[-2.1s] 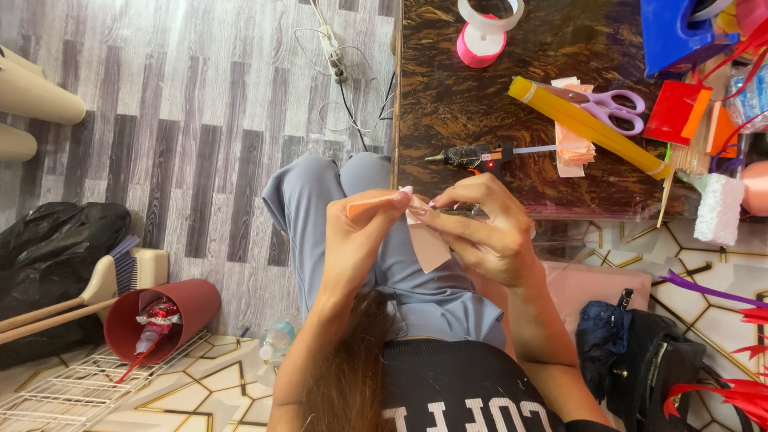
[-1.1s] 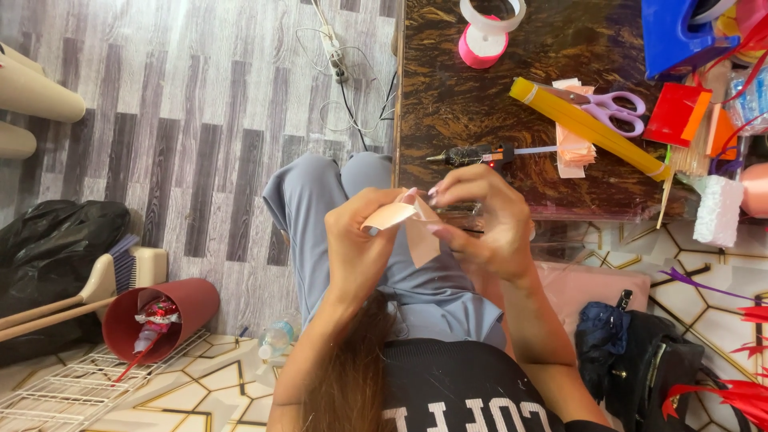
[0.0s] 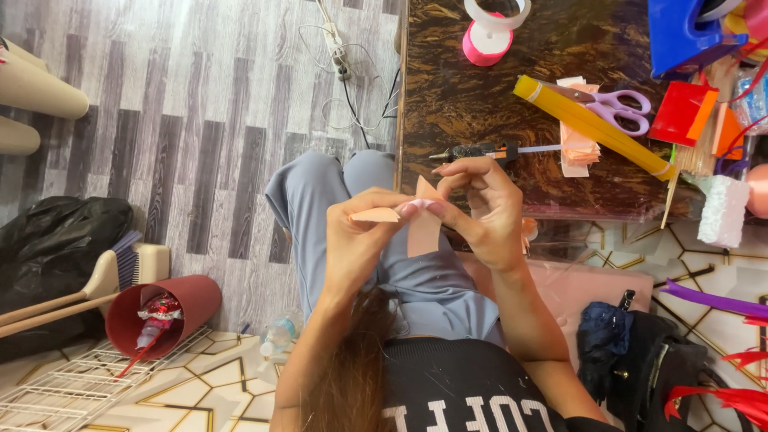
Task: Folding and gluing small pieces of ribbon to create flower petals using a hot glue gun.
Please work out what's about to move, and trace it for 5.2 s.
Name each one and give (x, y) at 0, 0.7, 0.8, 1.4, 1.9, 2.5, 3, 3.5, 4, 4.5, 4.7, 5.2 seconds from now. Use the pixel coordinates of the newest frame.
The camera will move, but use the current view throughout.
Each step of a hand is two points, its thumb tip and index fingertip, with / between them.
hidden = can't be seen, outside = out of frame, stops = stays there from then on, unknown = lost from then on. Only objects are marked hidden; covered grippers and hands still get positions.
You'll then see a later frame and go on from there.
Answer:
peach ribbon piece: (425, 221) (423, 223) (422, 223) (436, 192) (435, 185) (440, 176) (452, 176) (449, 177) (458, 185) (441, 190) (440, 193) (435, 212)
small bunch of peach ribbon pieces: (376, 216) (389, 221) (386, 219) (378, 206) (386, 210) (392, 215) (391, 233) (393, 238) (398, 243) (390, 232) (384, 220) (378, 208)
right hand: (427, 203)/(443, 172) (434, 201)/(445, 171) (434, 205)/(444, 172) (441, 189)/(460, 156) (450, 207)/(447, 195) (431, 215)/(439, 204) (438, 213)/(447, 204) (434, 212)/(485, 182) (438, 202)/(485, 161) (449, 188)/(468, 133) (451, 181)/(474, 142) (441, 210)/(444, 182)

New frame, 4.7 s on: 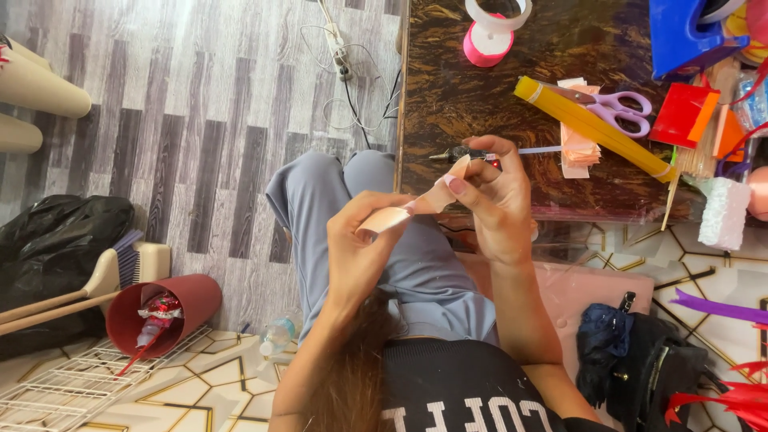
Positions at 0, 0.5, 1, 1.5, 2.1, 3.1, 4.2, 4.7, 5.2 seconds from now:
black hot glue gun: (480, 154) (480, 154) (480, 154) (487, 157) (517, 162) (518, 171) (520, 164) (516, 162) (485, 154)
peach ribbon piece: (439, 193) (434, 212) (417, 178) (409, 175) (414, 181) (415, 188) (423, 195) (429, 202) (425, 196)
small bunch of peach ribbon pieces: (383, 220) (377, 209) (370, 201) (361, 190) (369, 194) (374, 204) (373, 204) (386, 215) (370, 200)
left hand: (411, 211)/(411, 202) (418, 205)/(416, 206) (408, 186)/(407, 189) (407, 177)/(398, 178) (406, 183)/(402, 185) (408, 192)/(403, 193) (413, 198)/(408, 199) (424, 206)/(417, 206) (420, 197)/(412, 200)
right hand: (450, 182)/(474, 142) (440, 210)/(443, 182) (465, 185)/(479, 161) (463, 183)/(517, 170) (499, 185)/(524, 169) (501, 187)/(535, 178) (498, 182)/(539, 167) (495, 178)/(537, 171) (472, 174)/(513, 158)

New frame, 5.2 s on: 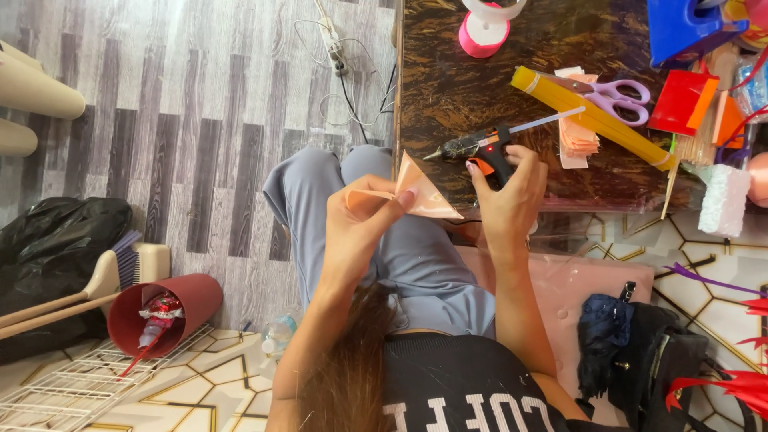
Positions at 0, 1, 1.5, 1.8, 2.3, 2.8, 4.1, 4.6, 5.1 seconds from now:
peach ribbon piece: (422, 192) (427, 193) (438, 184) (430, 176) (433, 179) (439, 186) (444, 185) (430, 195) (434, 205)
small bunch of peach ribbon pieces: (367, 197) (372, 190) (390, 222) (397, 205) (401, 215) (402, 227) (392, 200) (395, 195) (399, 203)
left hand: (417, 193)/(410, 196) (425, 192)/(416, 193) (427, 202)/(433, 204) (437, 204)/(433, 208) (435, 211)/(434, 211) (434, 223)/(436, 214) (426, 200)/(425, 182) (430, 191)/(432, 187) (432, 199)/(437, 196)
right hand: (470, 169)/(511, 151) (448, 219)/(458, 213) (459, 201)/(458, 212) (448, 200)/(445, 211) (443, 208)/(457, 204) (442, 218)/(478, 183) (451, 200)/(482, 176) (454, 187)/(445, 174) (444, 194)/(445, 179)

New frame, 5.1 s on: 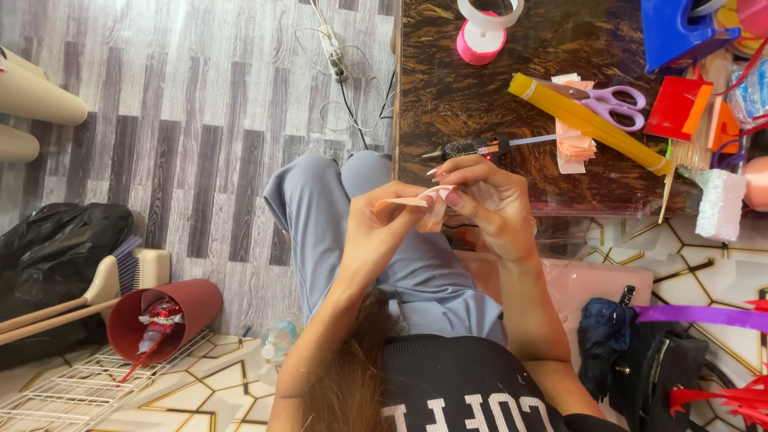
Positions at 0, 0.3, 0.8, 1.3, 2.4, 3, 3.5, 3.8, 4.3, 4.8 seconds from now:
peach ribbon piece: (433, 206) (432, 212) (430, 212) (428, 215) (498, 178) hidden hidden hidden hidden hidden
small bunch of peach ribbon pieces: (398, 204) (394, 205) (392, 204) (390, 205) (371, 207) (388, 212) (381, 208) (382, 203) (390, 198) (383, 196)
peach ribbon piece: hidden hidden hidden hidden hidden hidden hidden hidden (425, 222) (430, 188)
left hand: (431, 200)/(437, 197) (433, 203)/(438, 199) (431, 202)/(440, 197) (435, 205)/(437, 197) (388, 186)/(395, 168) (391, 184)/(411, 178) (397, 182)/(403, 176) (402, 181)/(400, 181) (418, 183)/(417, 179) (415, 178)/(405, 188)
right hand: (443, 195)/(444, 180) (448, 199)/(444, 189) (452, 202)/(441, 195) (451, 201)/(439, 196) (510, 172)/(516, 176) (543, 238)/(539, 234) (539, 244)/(537, 247) (477, 233)/(479, 231) (425, 211)/(430, 208) (455, 177)/(452, 184)

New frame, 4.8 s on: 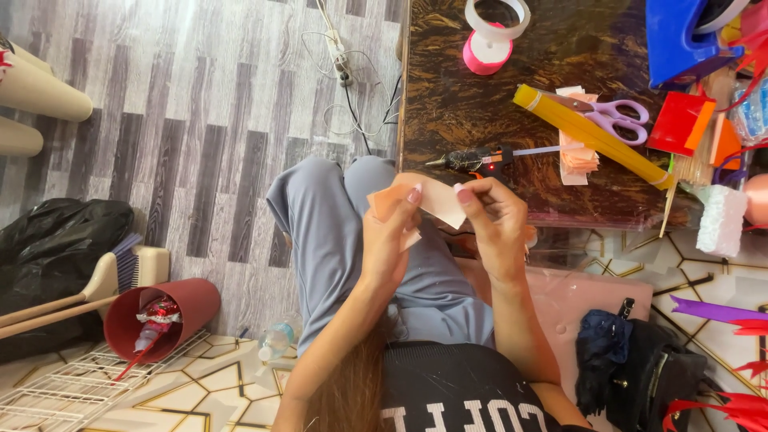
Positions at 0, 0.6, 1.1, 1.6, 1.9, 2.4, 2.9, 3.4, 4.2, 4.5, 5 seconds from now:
black hot glue gun: (484, 161) (483, 160) (510, 162) (519, 156) (512, 155) (507, 157) (524, 155) (524, 172) (514, 173) (511, 173) (486, 164)
small bunch of peach ribbon pieces: (389, 206) (383, 197) (379, 199) (395, 201) (394, 201) (393, 204) (393, 206) (353, 200) (350, 201) (354, 200) (373, 195)
peach ribbon piece: (436, 199) (431, 189) (429, 193) (448, 209) (447, 211) (444, 214) (444, 214) (407, 191) (404, 193) (414, 198) (433, 205)
left hand: (421, 189)/(411, 199) (413, 176)/(400, 192) (413, 187)/(402, 202) (429, 197)/(415, 214) (430, 192)/(418, 207) (432, 197)/(422, 206) (428, 202)/(420, 199) (391, 179)/(388, 185) (390, 186)/(386, 190) (394, 187)/(390, 191) (421, 191)/(407, 185)
right hand: (461, 190)/(458, 196) (463, 188)/(509, 172) (496, 182)/(525, 173) (498, 177)/(534, 165) (496, 176)/(534, 160) (493, 178)/(534, 161) (505, 174)/(546, 160) (508, 193)/(541, 179) (503, 195)/(540, 178) (502, 196)/(539, 181) (475, 184)/(510, 169)

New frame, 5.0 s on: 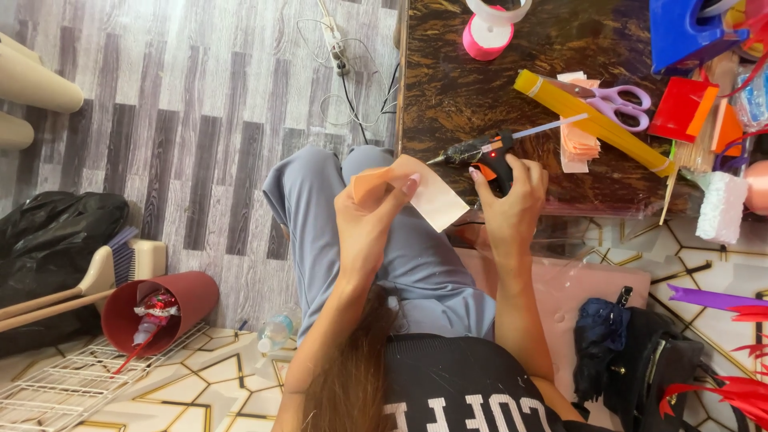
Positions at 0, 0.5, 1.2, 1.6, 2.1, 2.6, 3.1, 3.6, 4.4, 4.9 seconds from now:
small bunch of peach ribbon pieces: (371, 185) (376, 187) (408, 198) (403, 201) (403, 203) (408, 197) (410, 210) (406, 204) (407, 206) (405, 211)
peach ribbon piece: (432, 194) (438, 201) (457, 235) (454, 230) (453, 232) (442, 230) (438, 230) (440, 228) (433, 225) (431, 220)
left hand: (419, 180)/(405, 174) (431, 188)/(411, 177) (456, 216)/(449, 198) (436, 198)/(437, 195) (432, 196)/(434, 212) (437, 190)/(436, 204) (436, 202)/(441, 202) (432, 196)/(438, 196) (437, 205)/(436, 204) (437, 209)/(435, 203)
right hand: (473, 173)/(508, 157) (500, 176)/(518, 158) (447, 203)/(452, 191) (453, 202)/(458, 192) (452, 208)/(452, 198) (445, 221)/(448, 208) (438, 217)/(442, 215) (439, 209)/(443, 213) (447, 209)/(449, 205) (449, 205)/(452, 202)

